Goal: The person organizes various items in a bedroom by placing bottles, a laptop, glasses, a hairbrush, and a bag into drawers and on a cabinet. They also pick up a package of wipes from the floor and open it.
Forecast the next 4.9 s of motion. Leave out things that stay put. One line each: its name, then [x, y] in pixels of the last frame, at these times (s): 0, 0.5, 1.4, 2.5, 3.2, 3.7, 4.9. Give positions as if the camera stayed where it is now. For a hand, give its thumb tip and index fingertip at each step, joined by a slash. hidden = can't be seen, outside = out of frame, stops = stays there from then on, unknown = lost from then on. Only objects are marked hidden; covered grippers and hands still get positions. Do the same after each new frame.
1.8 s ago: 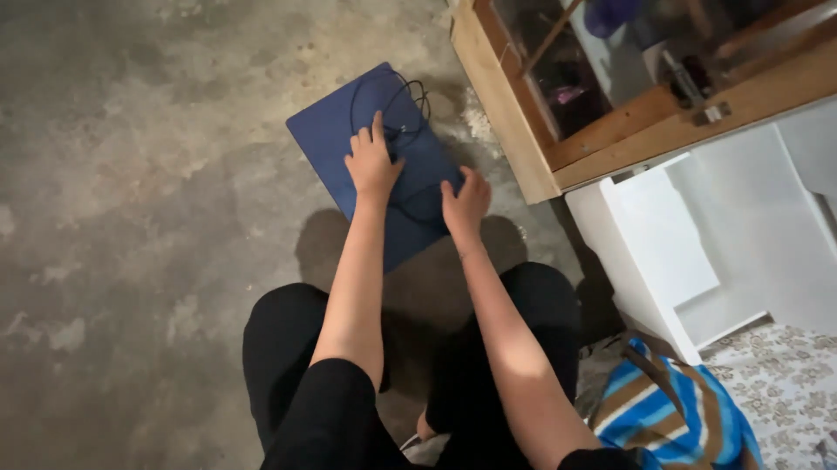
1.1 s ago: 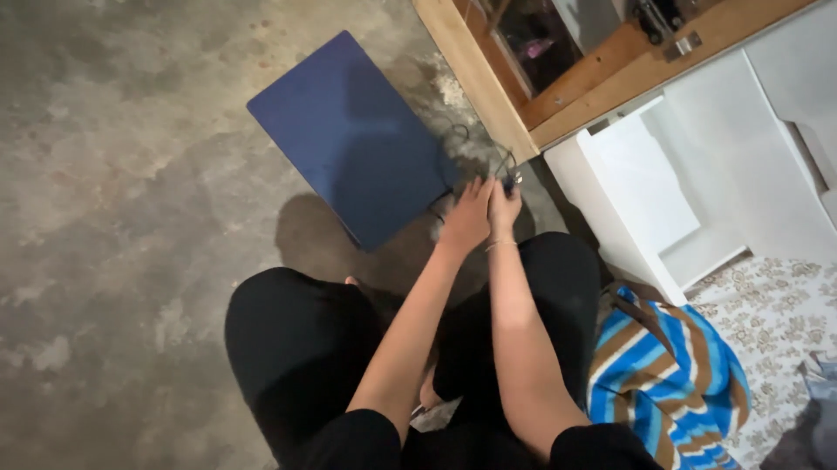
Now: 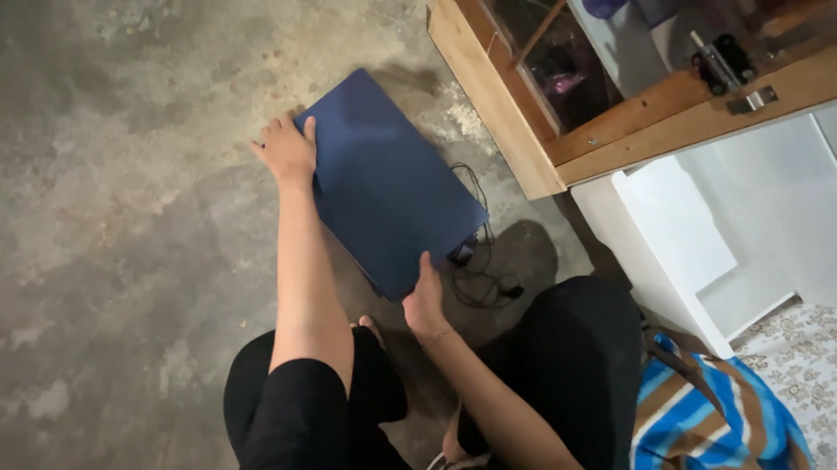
blue laptop: [383, 183] [379, 192] [687, 283] [686, 275] [517, 272] [375, 200] [356, 195]
black charger with cable: [476, 264] [476, 264] [476, 264] [476, 264] [476, 264] [476, 264] [467, 232]
left hand: [311, 116]/[292, 118] [280, 122]/[270, 143] [625, 204]/[596, 195] [619, 196]/[603, 182] [389, 261]/[383, 266] [287, 169]/[270, 183] [318, 181]/[293, 164]
right hand: [427, 244]/[429, 262] [431, 259]/[440, 261] [742, 374]/[734, 364] [744, 371]/[737, 364] [600, 376]/[624, 345] [419, 272]/[451, 253] [449, 248]/[482, 208]

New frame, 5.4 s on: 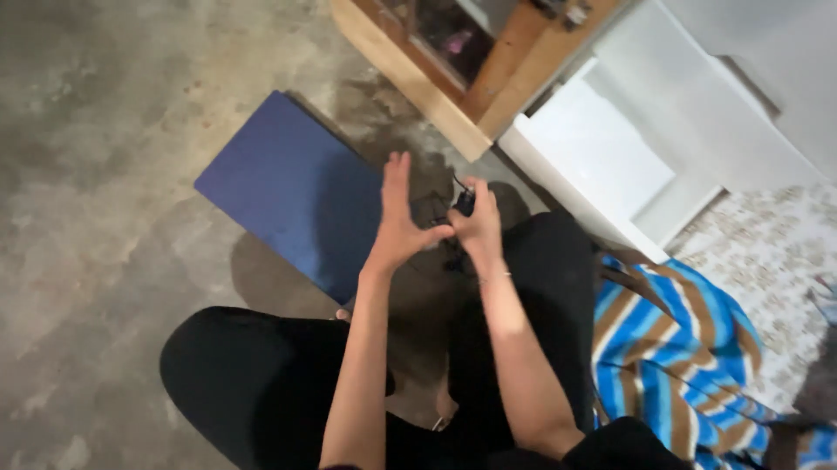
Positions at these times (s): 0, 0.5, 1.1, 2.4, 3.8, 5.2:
black charger with cable: [463, 206] [778, 139] [740, 266] [622, 167] stops
left hand: [455, 227]/[406, 155] [631, 318]/[647, 295] outside/[783, 208] [599, 156]/[601, 146] unknown
right hand: [452, 212]/[466, 183] [795, 142]/outside [694, 271]/[708, 196] [615, 140]/[605, 139] unknown

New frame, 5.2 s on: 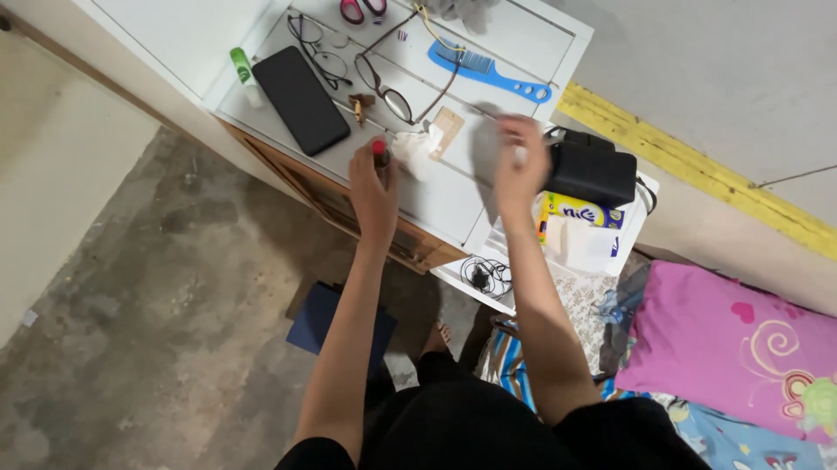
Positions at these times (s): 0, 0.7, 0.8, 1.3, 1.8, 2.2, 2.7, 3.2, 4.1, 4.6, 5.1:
small red-capped bottle: [381, 155] [380, 234] [380, 240] [380, 260] stops
brown round-framed glasses: [386, 86] [427, 83] [464, 100] [403, 150] [325, 171] [314, 167] [297, 157] [319, 174] [329, 124] [342, 103] [357, 89]
thin black-framed glasses: [319, 50] [319, 50] [319, 50] [319, 50] [319, 50] [304, 41] [302, 131] [300, 154] [299, 102] [308, 75] [317, 52]
blue comb: [487, 70] [487, 70] [487, 70] [487, 70] [487, 70] [487, 70] [487, 70] [487, 70] outside [345, 3] [324, 13]
pink-handled scissors: [361, 8] [361, 8] [361, 8] [361, 8] [361, 8] [361, 8] [361, 8] [361, 8] [361, 8] [401, 19] [364, 38]
left hand: [392, 158]/[381, 140] [391, 136]/[351, 95] [376, 125]/[345, 83] [405, 149]/[399, 132] [317, 164]/[318, 145] [301, 151]/[309, 140] [277, 131]/[291, 140] [312, 148]/[319, 152] [328, 99]/[326, 100] [341, 71]/[346, 79] [349, 33]/[361, 59]
right hand: [509, 148]/[500, 128] [457, 100]/[456, 101] [483, 111]/[482, 111] [443, 188]/[437, 187] [372, 77]/[363, 77] [323, 67]/[322, 38] [302, 134]/[300, 125] [372, 159]/[369, 129] [382, 22]/[390, 10] [364, 30]/outside [355, 46]/[369, 47]

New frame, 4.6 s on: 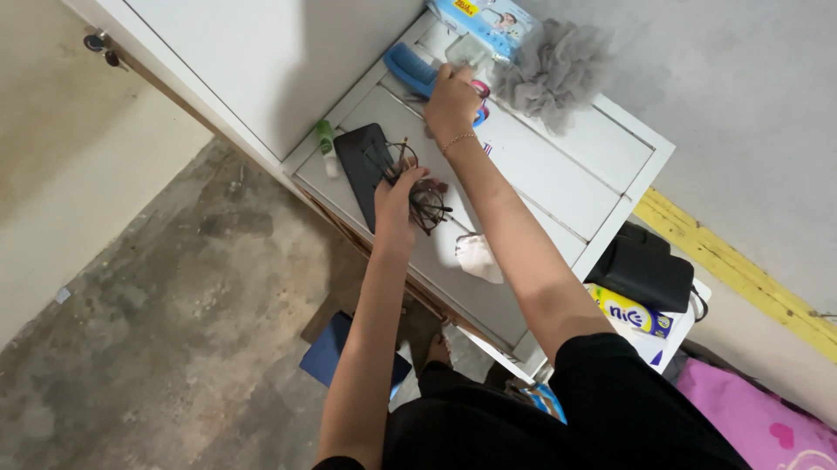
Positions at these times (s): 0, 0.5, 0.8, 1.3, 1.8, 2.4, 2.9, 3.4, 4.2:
brown round-framed glasses: [416, 191] [430, 174] [428, 187] [424, 188] [439, 175] [513, 392] [479, 428] [482, 351] [509, 339]
thin black-framed glasses: [390, 164] [400, 139] [403, 145] [398, 148] [416, 134] [531, 372] [492, 409] [488, 339] [515, 330]
blue comb: [426, 78] [418, 112] [429, 143] [427, 148] [447, 134] [553, 388] [503, 426] [497, 350] [526, 339]
pink-handled scissors: [477, 99] [450, 138] [447, 189] [445, 185] [466, 174] [528, 421] [480, 440] [482, 364] [509, 345]
light blue wipes pack: [481, 18] [481, 18] [481, 18] [465, 10] [493, 27] [641, 402] [515, 432] [499, 330] [496, 313]
left hand: [422, 165]/[423, 168] [436, 130]/[438, 143] [444, 148]/[430, 154] [432, 155]/[438, 155] [451, 143]/[460, 140] [543, 400]/[544, 376] [504, 430]/[496, 414] [500, 354]/[491, 342] [524, 333]/[522, 330]
right hand: [438, 102]/[450, 75] [438, 141]/[450, 139] [452, 151]/[455, 155] [476, 46]/[517, 17] [518, 21]/[541, 15] [633, 431]/[651, 424] [520, 452]/[529, 444] [497, 344]/[503, 339] [508, 333]/[514, 326]

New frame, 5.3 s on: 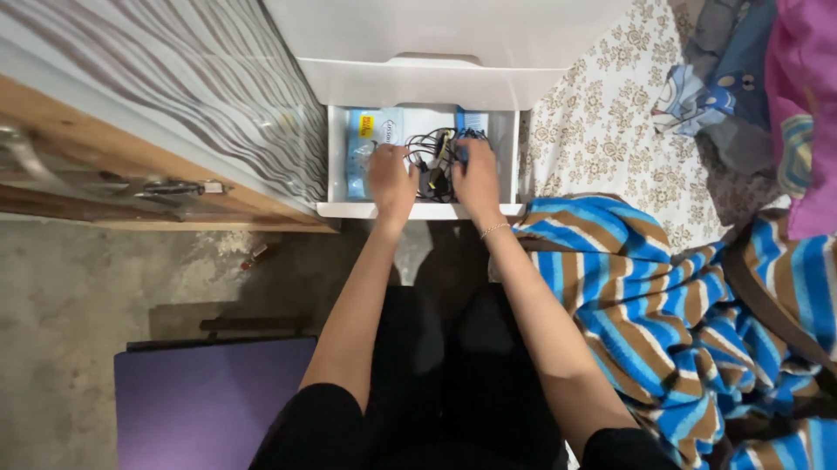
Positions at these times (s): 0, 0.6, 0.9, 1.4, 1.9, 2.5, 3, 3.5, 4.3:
small red-capped bottle: [254, 256] [254, 256] [254, 256] [254, 256] [290, 277] [330, 302] hidden hidden hidden
blue comb: [468, 133] [490, 157] stops
light blue wipes pack: [371, 150] [390, 145] [387, 198] [206, 437] [219, 433] stops
left hand: [410, 164]/[403, 151] [395, 163]/[359, 144] [381, 209]/[351, 196] [215, 440]/[198, 445] [281, 264]/[274, 249] [353, 282]/[343, 289] [409, 162]/[400, 159] [429, 159]/[423, 135] unknown
right hand: [456, 162]/[458, 141] [419, 185]/[415, 170] [435, 179]/[418, 169] [378, 237]/[365, 235] [408, 234]/[396, 231] [445, 211]/[433, 203] [494, 236]/[483, 226] [519, 218]/[516, 221] unknown

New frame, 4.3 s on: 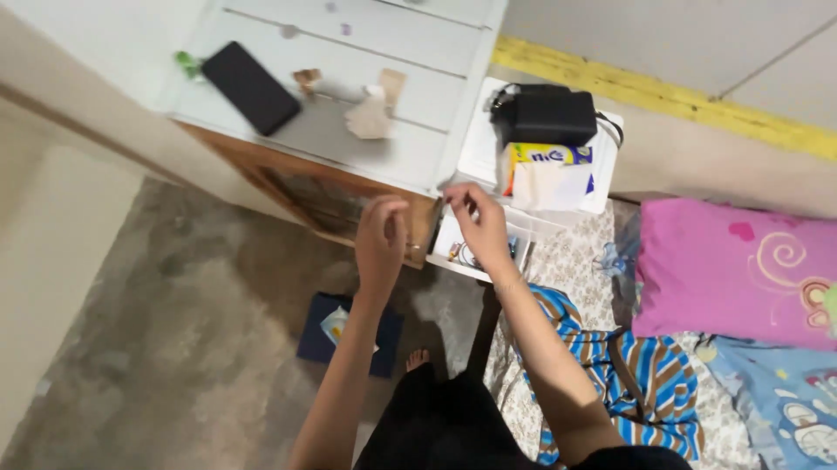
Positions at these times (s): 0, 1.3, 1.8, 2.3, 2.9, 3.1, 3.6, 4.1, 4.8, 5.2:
brown hair clip: [307, 82] [362, 8] outside [357, 4] hidden hidden hidden hidden hidden hidden
small clear plastic box: hidden outside outside outside [478, 64] [546, 141] [519, 241] [488, 239] hidden hidden
small green bottle: [188, 65] [188, 65] [188, 65] [180, 70] [440, 6] [526, 93] [500, 240] [469, 239] [461, 221] hidden
left hand: [397, 211]/[405, 205] [316, 4]/outside [340, 8]/outside [191, 96]/[180, 75] [425, 37]/[420, 15] [513, 124]/[513, 89] [507, 241]/[492, 244] [474, 234]/[465, 243] [485, 245]/[476, 237] [503, 179]/[510, 173]
right hand: [450, 198]/[445, 194] outside outside outside [482, 36]/[460, 30] [550, 116]/[533, 106] [515, 237]/[513, 233] [483, 234]/[483, 234] [480, 253]/[474, 246] [472, 63]/[478, 77]

